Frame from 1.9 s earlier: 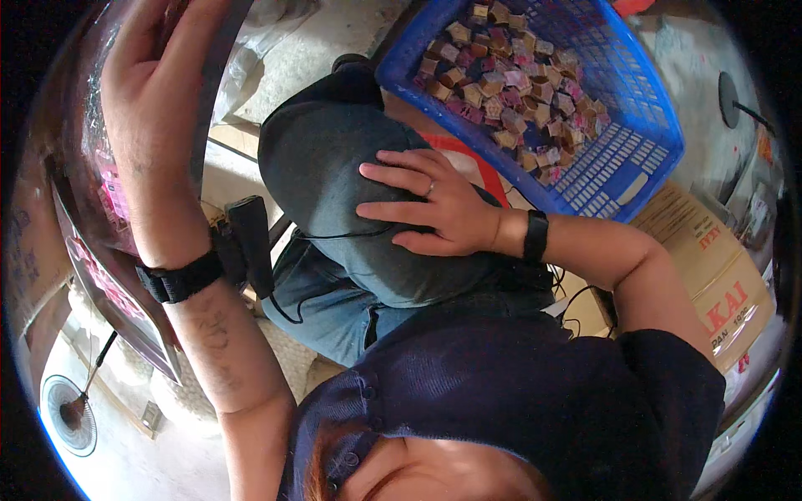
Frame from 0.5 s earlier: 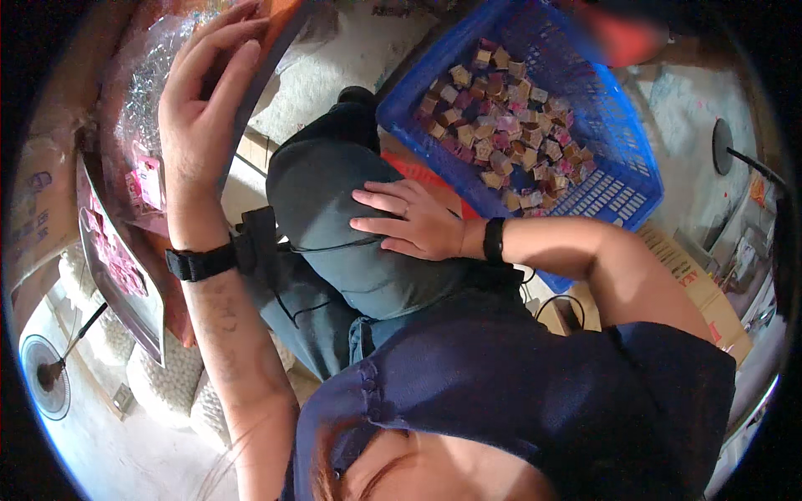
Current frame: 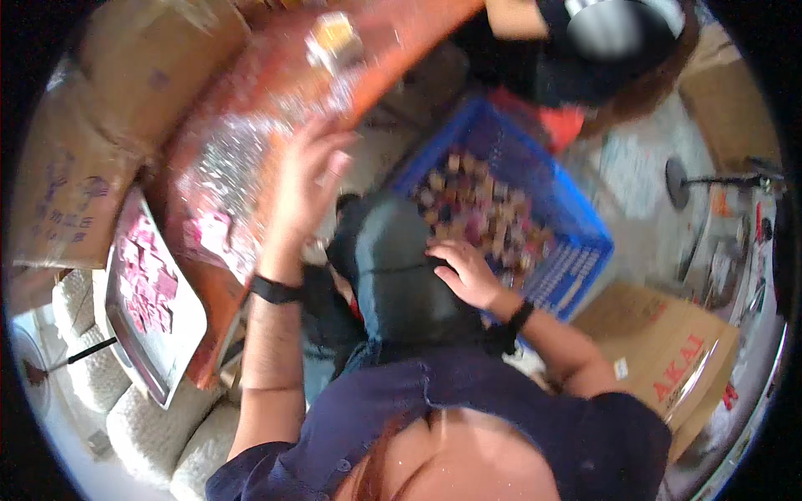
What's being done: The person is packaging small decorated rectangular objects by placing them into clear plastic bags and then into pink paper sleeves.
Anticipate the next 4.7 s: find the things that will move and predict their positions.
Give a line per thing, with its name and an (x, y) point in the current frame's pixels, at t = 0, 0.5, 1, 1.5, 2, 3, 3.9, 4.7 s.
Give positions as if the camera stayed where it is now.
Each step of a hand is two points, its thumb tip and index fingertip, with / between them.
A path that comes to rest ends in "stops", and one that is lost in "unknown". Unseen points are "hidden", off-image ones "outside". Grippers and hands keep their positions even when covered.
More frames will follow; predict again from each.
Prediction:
left hand: (344, 157)/(349, 138) (462, 185)/(505, 180) (481, 314)/(523, 304) outside/(289, 500) outside (219, 373)/(236, 366) (161, 381)/(144, 375) (153, 382)/(147, 368)
right hand: (436, 275)/(427, 248) (471, 248)/(485, 212) (427, 311)/(412, 297) outside outside (376, 201)/(362, 185) (304, 68)/(333, 11) (306, 71)/(328, 23)

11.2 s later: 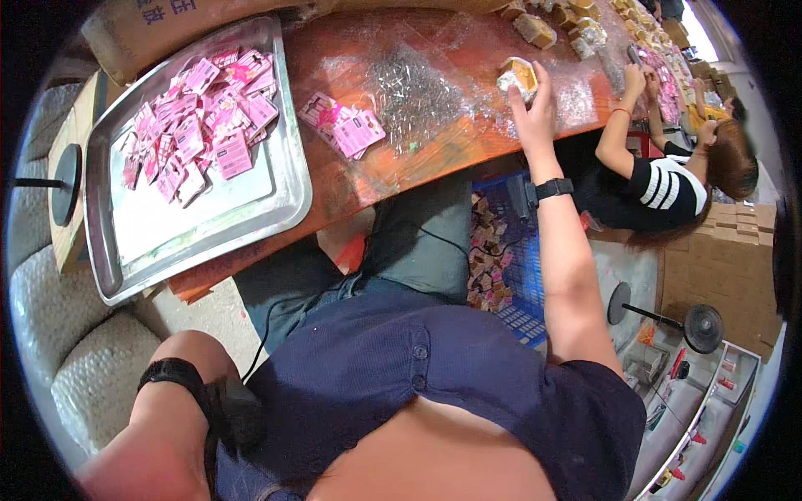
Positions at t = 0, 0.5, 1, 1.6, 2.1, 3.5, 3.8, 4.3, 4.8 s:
pink paper tag: (358, 132) (368, 145) (403, 118) (444, 72) outside (385, 97) (398, 90) (412, 101) (394, 111)
right hand: (509, 87)/(536, 66) (369, 147)/(353, 122) (403, 99)/(412, 89) (455, 61)/(466, 47) (419, 106)/(430, 100) (448, 60)/(458, 64) (469, 48)/(475, 51) (406, 62)/(427, 62) (373, 91)/(398, 51)

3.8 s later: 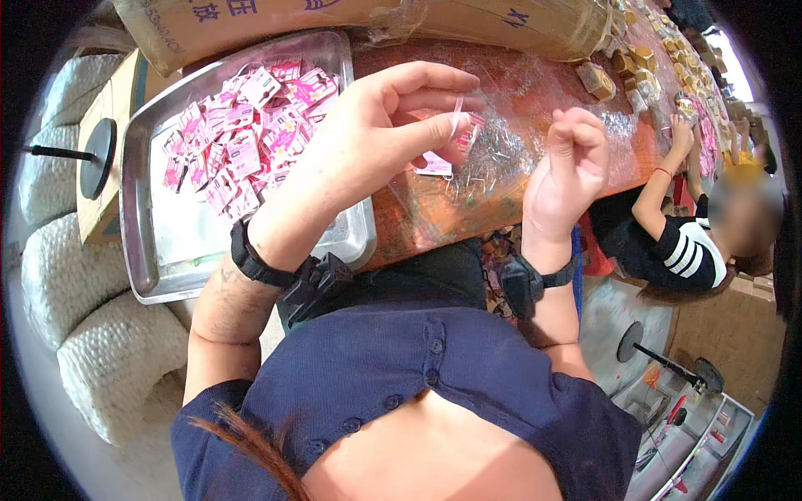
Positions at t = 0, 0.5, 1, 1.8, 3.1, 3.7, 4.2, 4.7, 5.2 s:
gingerbread house ornament with sprinkled roof: (578, 137) (578, 137) (578, 137) (578, 137) (503, 115) (498, 115) (501, 113) (517, 116) (492, 104)
pink paper tag: (464, 135) (477, 151) (459, 159) (427, 214) (394, 150) (410, 146) (412, 145) (420, 156) (428, 166)
left hand: (466, 125)/(471, 87) (479, 134)/(473, 91) (461, 124)/(463, 122) (462, 166)/(466, 170) (439, 147)/(439, 133) (442, 142)/(444, 123) (443, 138)/(441, 120) (447, 132)/(442, 124) (437, 134)/(439, 119)
right hand: (551, 126)/(555, 129) (492, 134)/(512, 138) (460, 167)/(490, 127) (464, 156)/(481, 153) (585, 133)/(525, 80) (584, 138)/(518, 78) (579, 142)/(531, 80) (520, 176)/(604, 103) (518, 115)/(543, 84)

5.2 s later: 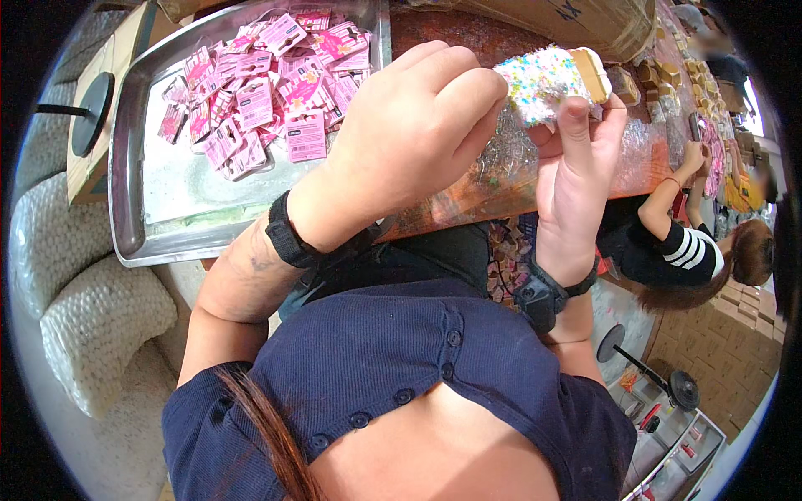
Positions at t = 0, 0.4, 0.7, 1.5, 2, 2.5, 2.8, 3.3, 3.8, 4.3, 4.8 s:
gingerbread house ornament with sprinkled roof: (551, 85) (570, 93) (575, 93) (568, 85) (561, 76) (550, 256) hidden hidden hidden hidden hidden
pink paper tag: (456, 139) (460, 147) (470, 148) (476, 146) (513, 222) (537, 285) hidden hidden hidden hidden hidden
pink paper tag: (469, 129) (469, 129) (469, 129) (469, 129) (469, 129) (469, 129) (469, 129) (492, 108) (487, 49) (498, 60) (501, 63)
small metal pin: hidden hidden hidden hidden hidden hidden hidden hidden (530, 115) (558, 100) (563, 101)
left hand: (487, 104)/(496, 89) (503, 101)/(501, 107) (511, 107)/(504, 107) (511, 99)/(508, 107) (504, 86)/(493, 57) (458, 134)/(461, 116) (459, 122)/(475, 105) (486, 102)/(480, 87) (474, 33)/(466, 30) (484, 47)/(478, 43) (487, 51)/(483, 46)
right hand: (576, 101)/(590, 79) (575, 134)/(619, 87) (590, 135)/(616, 89) (567, 124)/(623, 80) (609, 102)/(600, 62) (589, 257)/(600, 216) (516, 145)/(526, 122) (533, 139)/(532, 135) (539, 132)/(534, 123) (574, 109)/(563, 102) (567, 117)/(573, 110)

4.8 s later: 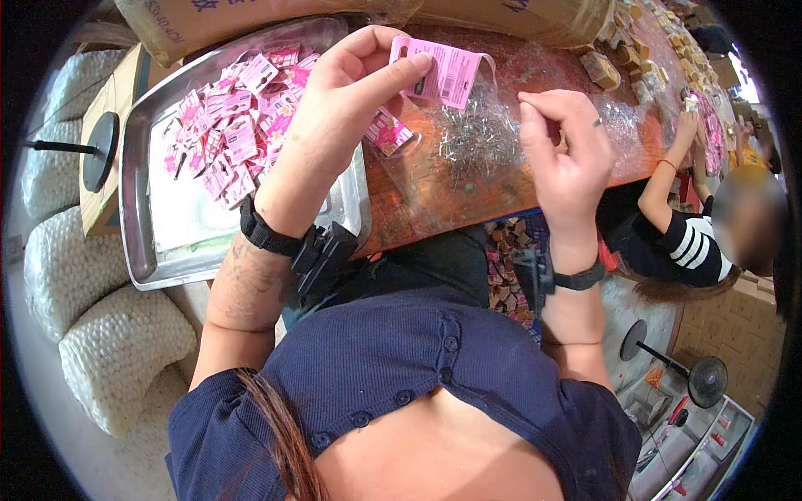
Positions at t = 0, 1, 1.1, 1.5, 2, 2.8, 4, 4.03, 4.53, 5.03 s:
gingerbread house ornament with sprinkled roof: (600, 70) (600, 70) (600, 70) (600, 70) (605, 63) (565, 132) (557, 142) (557, 141) (548, 143) (533, 157)
pink paper tag: (435, 71) (441, 166) (441, 175) (458, 167) (453, 150) (421, 216) hidden hidden hidden (454, 202)
small metal pin: (516, 95) (487, 113) (494, 119) (482, 117) hidden hidden hidden hidden hidden hidden
left hand: (424, 62)/(422, 58) (476, 119)/(478, 117) (482, 124)/(483, 122) (480, 122)/(483, 123) (459, 109)/(458, 115) (473, 137)/(469, 133) (472, 145)/(479, 130) (472, 144)/(479, 128) (468, 149)/(482, 129) (484, 176)/(478, 132)
right hand: (524, 111)/(529, 101) (487, 137)/(500, 104) (497, 127)/(506, 113) (479, 111)/(500, 113) (583, 47)/(612, 42) (561, 158)/(591, 119) (552, 178)/(597, 127) (552, 178)/(597, 127) (547, 182)/(587, 131) (553, 182)/(571, 140)

